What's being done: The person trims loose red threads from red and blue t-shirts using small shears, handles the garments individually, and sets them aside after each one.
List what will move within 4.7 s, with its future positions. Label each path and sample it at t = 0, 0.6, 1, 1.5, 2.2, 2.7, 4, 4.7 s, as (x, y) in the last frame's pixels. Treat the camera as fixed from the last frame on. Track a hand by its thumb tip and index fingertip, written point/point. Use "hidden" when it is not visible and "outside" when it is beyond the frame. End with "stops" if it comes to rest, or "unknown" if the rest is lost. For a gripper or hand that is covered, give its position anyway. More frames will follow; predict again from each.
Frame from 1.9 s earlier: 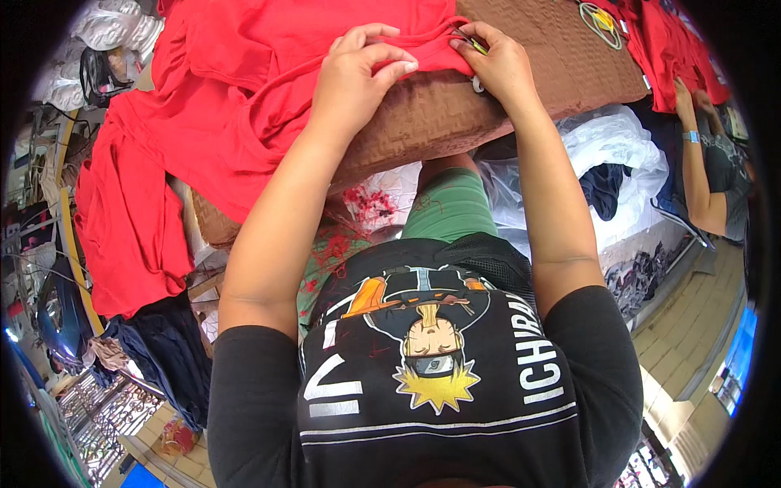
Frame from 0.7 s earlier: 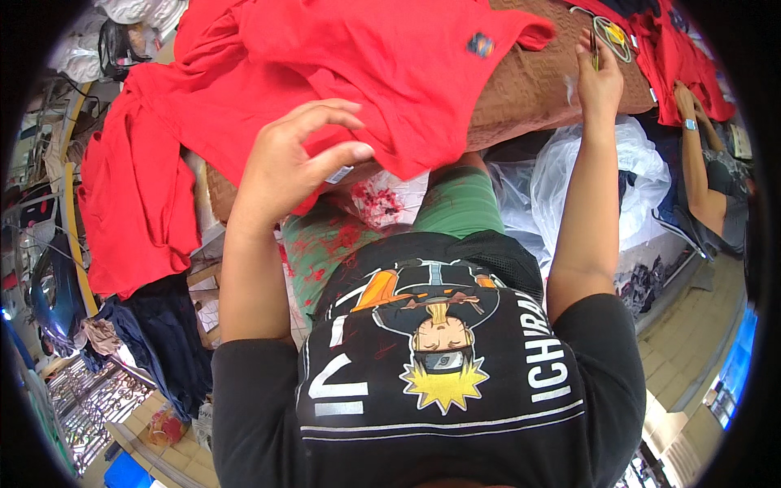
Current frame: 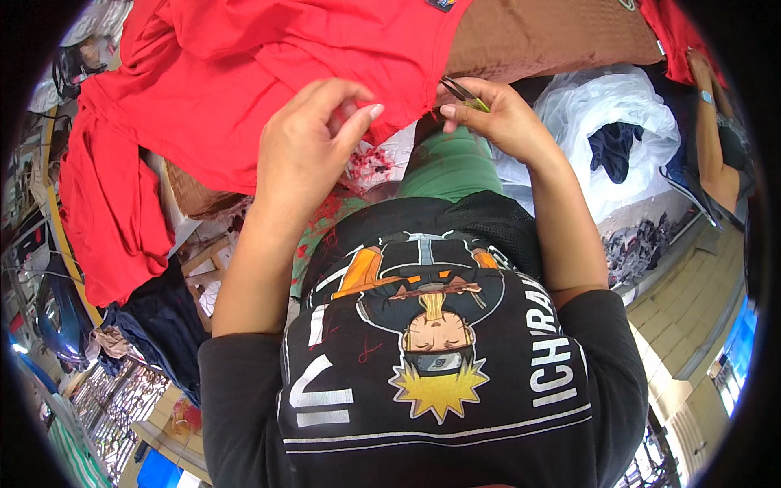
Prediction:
small yellow-handled shears: (467, 96) (474, 95) (477, 95) (488, 98) (489, 58) (478, 104) (471, 103) (485, 90)
left hand: (374, 110)/(364, 95) (407, 107)/(403, 92) (428, 129)/(424, 91) (432, 110)/(434, 95) (435, 106)/(430, 100) (433, 94)/(432, 92) (412, 106)/(409, 75) (419, 76)/(413, 70)
right hand: (444, 110)/(439, 105) (444, 112)/(440, 107) (448, 109)/(443, 110) (458, 107)/(453, 110) (464, 63)/(467, 45) (474, 113)/(470, 96) (434, 111)/(431, 107) (448, 101)/(453, 92)

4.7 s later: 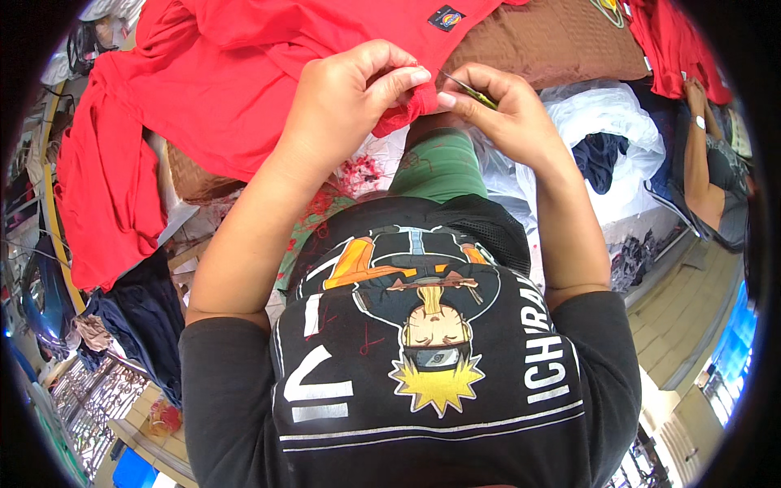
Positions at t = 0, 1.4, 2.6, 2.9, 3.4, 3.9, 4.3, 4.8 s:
red long-sleeved t-shirt: (287, 49) (340, 51) (290, 63) (290, 62) (292, 60) (295, 64) (291, 69) (298, 64)
small yellow-handled shears: (473, 94) (471, 116) (494, 100) (493, 99) (488, 102) (481, 107) (498, 112) (479, 98)
left hand: (414, 77)/(409, 72) (327, 93)/(342, 94) (402, 113)/(394, 125) (400, 121)/(412, 110) (412, 134)/(420, 115) (408, 129)/(409, 120) (405, 111)/(411, 105) (414, 116)/(414, 101)
right hand: (439, 101)/(444, 96) (449, 130)/(443, 109) (447, 125)/(445, 106) (447, 126)/(441, 102) (442, 131)/(442, 115) (433, 137)/(440, 122) (468, 122)/(458, 107) (457, 123)/(459, 94)

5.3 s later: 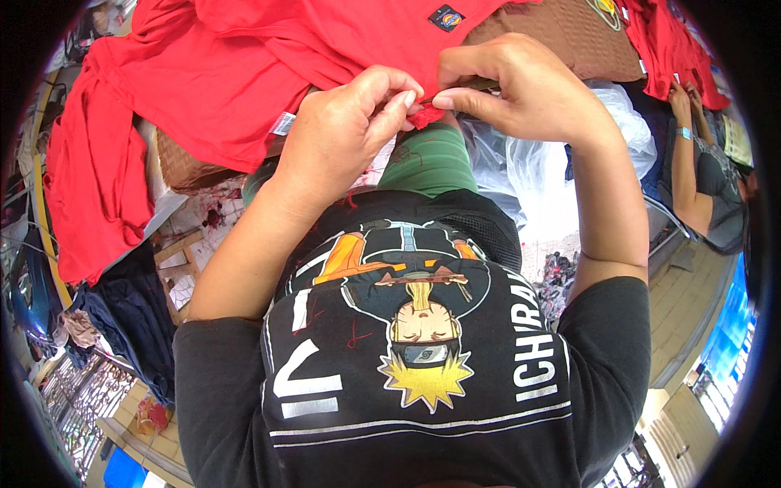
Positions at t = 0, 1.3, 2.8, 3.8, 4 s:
red long-sleeved t-shirt: (293, 49) (286, 31) (284, 40) (314, 45) (304, 53)
small yellow-handled shears: (464, 94) (476, 82) (437, 76) (463, 71) (464, 72)
left hand: (411, 101)/(409, 88) (382, 68)/(389, 72) (392, 71)/(390, 76) (164, 85)/(238, 135) (114, 115)/(208, 135)
right hand: (443, 106)/(452, 87) (454, 97)/(437, 82) (424, 91)/(423, 72) (448, 87)/(429, 72) (452, 85)/(432, 73)

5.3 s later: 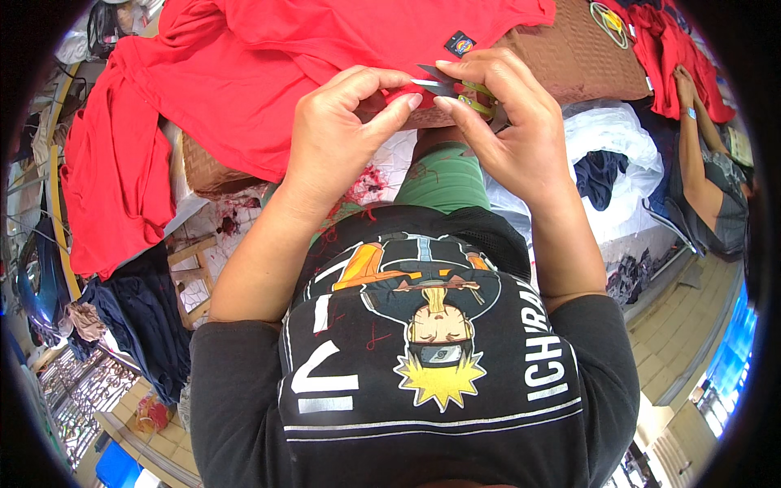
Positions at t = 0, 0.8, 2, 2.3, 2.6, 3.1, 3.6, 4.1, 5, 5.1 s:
red long-sleeved t-shirt: (311, 51) (312, 66) (318, 8) (341, 39) (311, 51) (322, 61) (311, 57) (333, 60) (300, 54) (301, 53)
small yellow-handled shears: (458, 89) (565, 60) outside outside (453, 34) (460, 51) (459, 64) (459, 61) (455, 73) (448, 64)
left hand: (410, 103)/(406, 84) (374, 156)/(360, 131) outside (324, 54)/(322, 41) (415, 61)/(410, 41) (418, 56)/(410, 53) (400, 34)/(401, 41) outside/(324, 36) (395, 36)/(400, 37) (395, 36)/(401, 38)
right hand: (444, 101)/(451, 70) (546, 51)/(561, 30) outside (499, 6)/outside (437, 35)/(433, 29) (436, 50)/(436, 43) (429, 62)/(440, 62) (425, 68)/(433, 44) (420, 83)/(436, 64) (419, 70)/(439, 60)

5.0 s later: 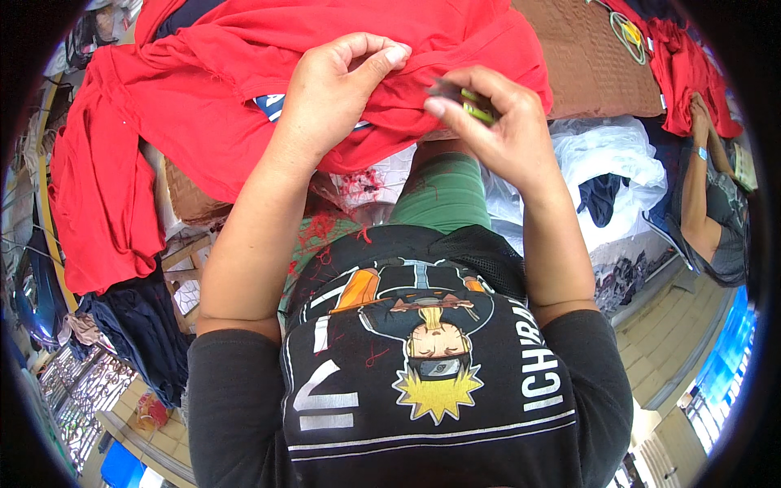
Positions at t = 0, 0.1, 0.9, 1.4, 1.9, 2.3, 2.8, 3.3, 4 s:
red long-sleeved t-shirt: (287, 73) (288, 71) (315, 75) (295, 83) (267, 84) (289, 67) stops
small yellow-handled shears: (466, 101) (459, 88) (458, 74) (454, 73) (439, 62) (429, 81) (434, 91) (433, 97) (438, 96)
left hand: (398, 53)/(403, 51) (399, 53)/(406, 52) (256, 104)/(259, 74) (173, 224)/(241, 236) (374, 83)/(351, 47) (358, 88)/(370, 81) (365, 94)/(375, 93) (376, 104)/(378, 100) (368, 92)/(376, 92)
right hand: (426, 113)/(444, 87) (426, 96)/(449, 80) (433, 75)/(434, 44) (430, 75)/(431, 45) (406, 71)/(416, 36) (409, 93)/(413, 68) (421, 100)/(422, 77) (431, 107)/(423, 82) (444, 110)/(421, 74)

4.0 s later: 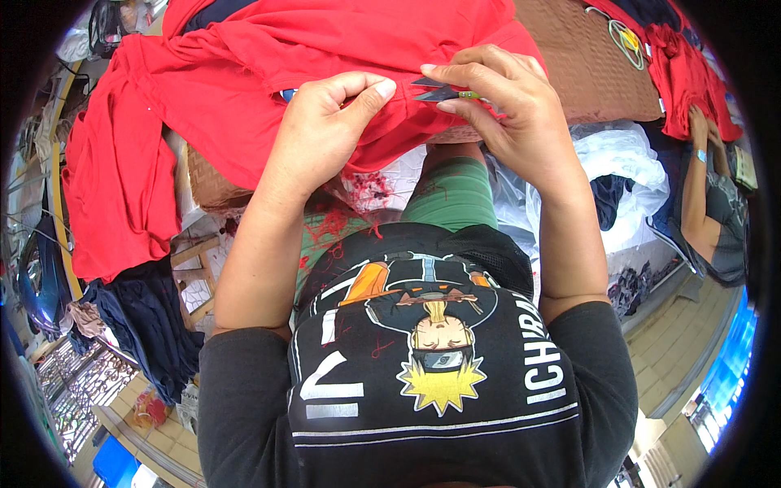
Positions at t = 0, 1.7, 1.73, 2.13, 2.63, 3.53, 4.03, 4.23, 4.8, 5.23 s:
red long-sleeved t-shirt: (323, 61) (325, 49) (344, 49) (343, 70) (323, 77) (329, 78) stops
small yellow-handled shears: (451, 93) (504, 1) (537, 45) (523, 91) (473, 79) (475, 104) (496, 105) (499, 93) (498, 94) (482, 103)
left hand: (389, 88)/(395, 89) (303, 15)/(295, 0) (316, 41)/(310, 27) (373, 86)/(368, 64) (423, 89)/(417, 74) (436, 110)/(433, 92) (445, 107)/(444, 93) (445, 102)/(441, 88) (439, 97)/(433, 88) (443, 105)/(438, 90)
right hand: (456, 106)/(437, 72) outside (476, 25)/(470, 12) (490, 88)/(481, 75) (441, 85)/(441, 78) (446, 108)/(446, 102) (468, 102)/(467, 93) (461, 94)/(465, 86) (462, 98)/(464, 100) (453, 105)/(461, 102)

